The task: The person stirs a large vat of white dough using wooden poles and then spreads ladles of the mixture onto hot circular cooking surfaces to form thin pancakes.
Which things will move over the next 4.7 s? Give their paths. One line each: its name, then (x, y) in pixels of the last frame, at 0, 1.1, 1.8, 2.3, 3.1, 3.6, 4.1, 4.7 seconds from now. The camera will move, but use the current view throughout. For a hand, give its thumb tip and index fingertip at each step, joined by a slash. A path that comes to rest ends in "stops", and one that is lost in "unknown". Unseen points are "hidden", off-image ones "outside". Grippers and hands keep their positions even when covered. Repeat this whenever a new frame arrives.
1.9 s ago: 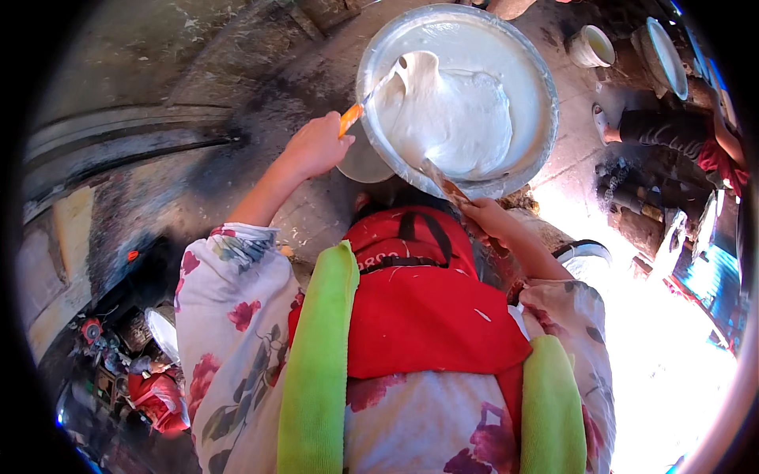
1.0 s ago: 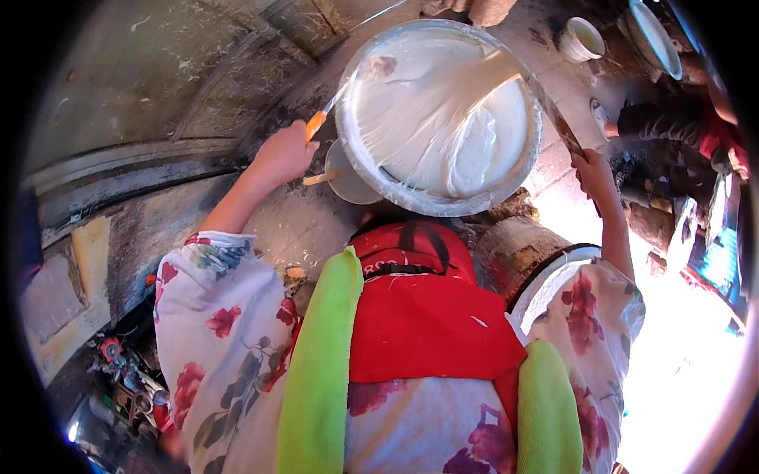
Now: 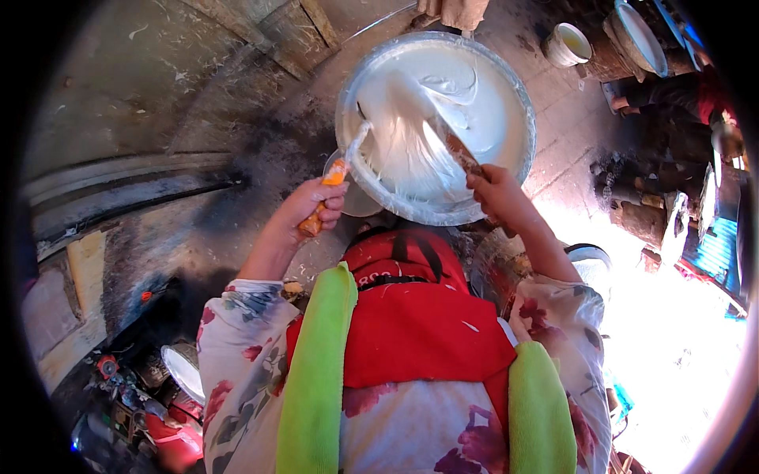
metal ladle with orange handle: (346, 158) (412, 80) (379, 183) (355, 98) (444, 150) (350, 153) (332, 125) (361, 178)
long flat wooden paddle: (460, 152) (497, 148) (457, 163) (509, 90) (482, 169) (472, 196) (508, 224) (446, 214)
left hand: (345, 185)/(342, 189) (383, 99)/(383, 94) (375, 205)/(368, 206) (351, 136)/(342, 141) (414, 172)/(419, 162) (321, 192)/(313, 181) (290, 149)/(290, 140) (353, 199)/(346, 203)
right hand: (469, 178)/(472, 188) (510, 171)/(510, 174) (486, 197)/(492, 201) (532, 109)/(533, 113) (502, 188)/(509, 192) (525, 248)/(528, 246) (536, 257)/(538, 255) (453, 228)/(458, 243)

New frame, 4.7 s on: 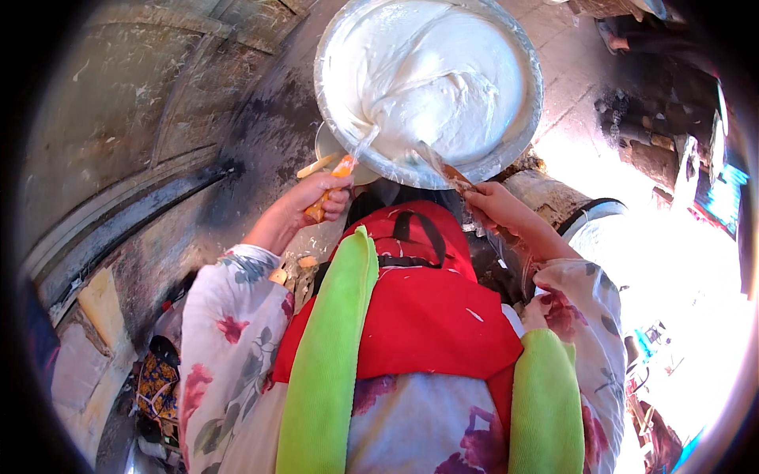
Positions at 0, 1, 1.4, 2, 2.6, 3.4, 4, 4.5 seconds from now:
metal ladle with orange handle: (355, 155) (325, 122) (355, 166) (372, 135) (404, 39) (308, 91) (298, 99) (324, 125)
long flat wooden paddle: (457, 180) (568, 142) (502, 191) (474, 96) (569, 144) (477, 172) (544, 149) (448, 178)
left hand: (351, 180)/(343, 187) (299, 161)/(289, 156) (344, 205)/(336, 203) (357, 151)/(365, 161) (385, 73)/(377, 69) (281, 136)/(272, 123) (272, 145)/(267, 133) (313, 172)/(303, 170)
right hand: (466, 195)/(473, 211) (597, 184)/(601, 190) (535, 228)/(538, 228) (488, 123)/(487, 136) (597, 185)/(601, 192) (493, 199)/(493, 205) (577, 170)/(580, 172) (461, 191)/(472, 195)

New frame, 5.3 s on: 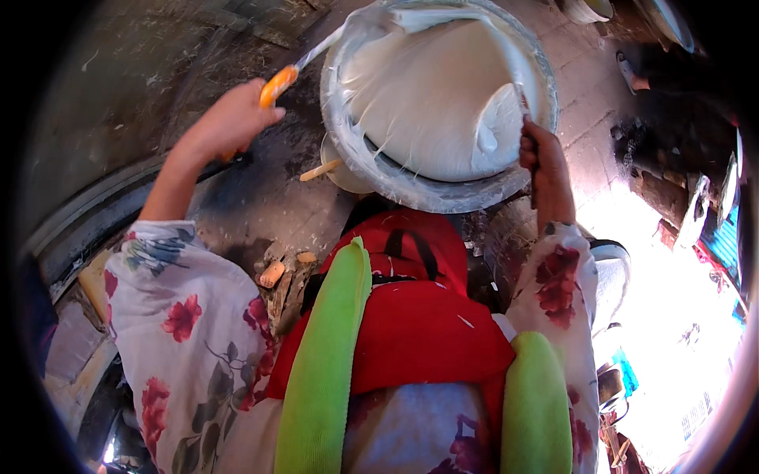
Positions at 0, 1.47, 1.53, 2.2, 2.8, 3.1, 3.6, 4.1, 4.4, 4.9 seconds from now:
metal ladle with orange handle: (301, 63) (357, 77) (381, 61) (433, 159) (294, 107) (315, 82) (371, 180) (334, 86) (449, 55) (430, 160)
long flat wooden paddle: (525, 116) (556, 94) (565, 106) (478, 194) (460, 119) (576, 133) (473, 198) (545, 96) (549, 146) (467, 198)
left hand: (281, 112)/(269, 105) (353, 112)/(336, 119) (373, 97)/(356, 104) (399, 188)/(406, 173) (277, 172)/(262, 165) (289, 127)/(280, 113) (369, 208)/(359, 210) (325, 129)/(311, 134) (431, 97)/(424, 96) (395, 192)/(400, 176)
right hand: (527, 119)/(524, 132) (571, 119)/(579, 126) (576, 130)/(582, 136) (489, 216)/(500, 218) (475, 157)/(477, 172) (594, 168)/(599, 174) (483, 219)/(491, 223) (555, 121)/(561, 128) (563, 179)/(563, 179) (474, 219)/(483, 222)

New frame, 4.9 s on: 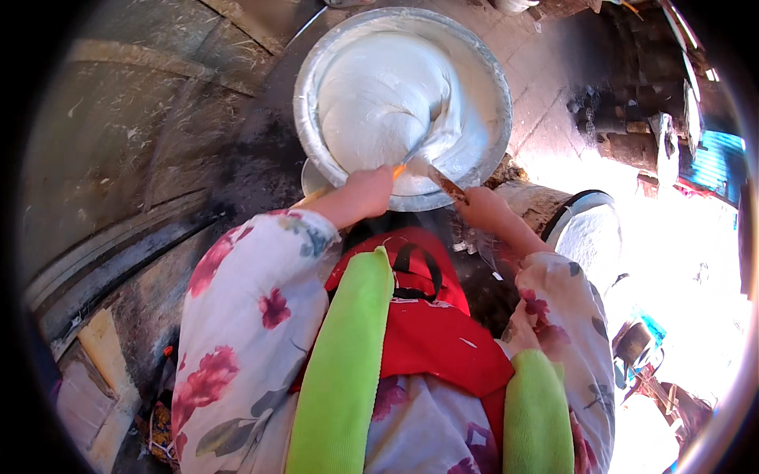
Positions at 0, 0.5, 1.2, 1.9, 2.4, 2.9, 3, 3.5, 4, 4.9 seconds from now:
metal ladle with orange handle: (406, 160) (285, 172) (216, 116) (326, 163) (311, 206) (297, 265) (309, 254) (325, 224) (327, 233) (265, 228)
long flat wooden paddle: (447, 185) (426, 184) (529, 137) (517, 143) (496, 126) (490, 138) stops
left hand: (380, 196)/(381, 180) (266, 229)/(256, 209) (211, 182)/(190, 161) (309, 217)/(324, 227) (309, 260)/(321, 263) (305, 297)/(308, 300) (317, 285)/(318, 288) (334, 251)/(330, 255) (333, 252)/(335, 259) (273, 262)/(283, 266)
right hand: (459, 203)/(468, 206) (481, 225)/(489, 222) (540, 232)/(549, 230) (504, 186)/(505, 186) (480, 168)/(489, 163) (443, 220)/(444, 205) (423, 242)/(420, 229) (427, 267)/(428, 256) (429, 274)/(431, 263) (412, 256)/(415, 248)

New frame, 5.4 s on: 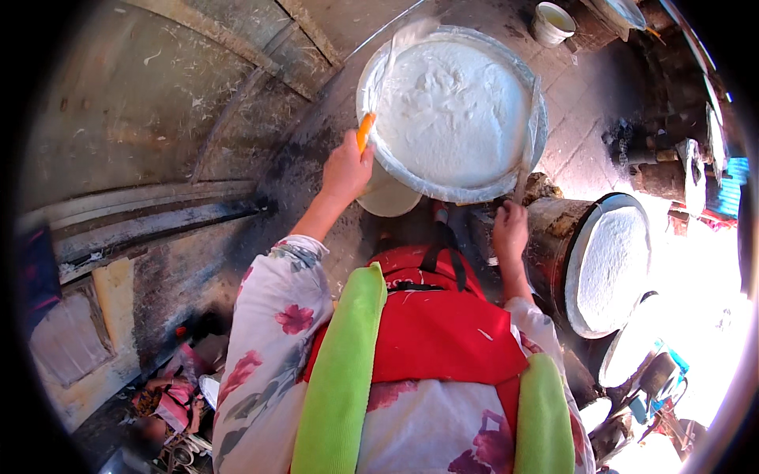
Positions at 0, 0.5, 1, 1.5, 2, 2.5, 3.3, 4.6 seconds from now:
metal ladle with orange handle: (376, 95) (380, 148) (438, 124) (381, 54) (409, 148) (441, 168) (450, 101) (406, 128)
long flat wooden paddle: (529, 142) (531, 132) (520, 137) (541, 131) (531, 129) (534, 138) stops
left hand: (372, 147)/(356, 145) (384, 185)/(370, 186) (437, 159)/(429, 165) (363, 91)/(353, 83) (412, 179)/(404, 182) (435, 178)/(443, 189) (445, 101)/(450, 117) (400, 129)/(398, 139)
right hand: (501, 211)/(507, 205) (517, 180)/(527, 183) (517, 190)/(520, 196) (533, 177)/(537, 177) (519, 180)/(531, 173) (430, 181)/(420, 191) (441, 112)/(439, 118) (399, 131)/(395, 138)

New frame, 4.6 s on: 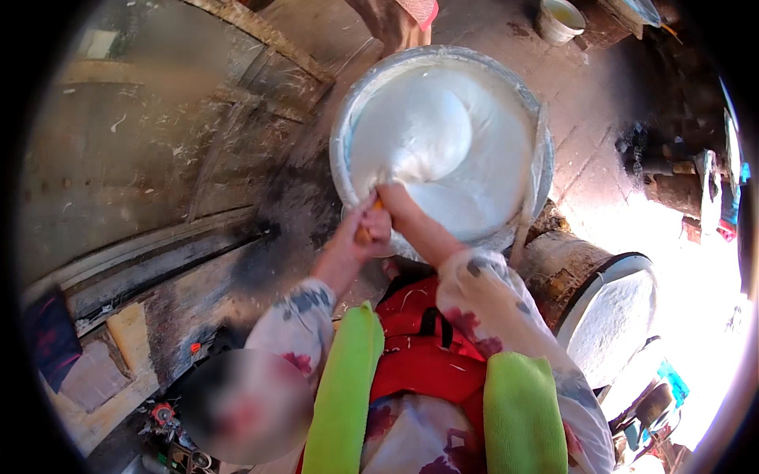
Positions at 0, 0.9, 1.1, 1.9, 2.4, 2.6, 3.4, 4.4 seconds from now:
metal ladle with orange handle: (382, 187) (407, 213) (401, 155) (443, 209) (443, 174) (406, 228) (389, 172) (381, 199)
left hand: (372, 193)/(369, 211) (392, 222)/(381, 243) (404, 157)/(402, 174) (434, 227)/(427, 245) (440, 193)/(435, 214) (401, 235)/(394, 251) (396, 179)/(392, 193) (375, 200)/(373, 217)
right hand: (376, 187)/(373, 194) (391, 219)/(391, 226) (394, 156)/(399, 166) (430, 215)/(427, 224) (434, 179)/(433, 186) (394, 225)/(392, 234) (384, 172)/(387, 183) (373, 201)/(374, 210)

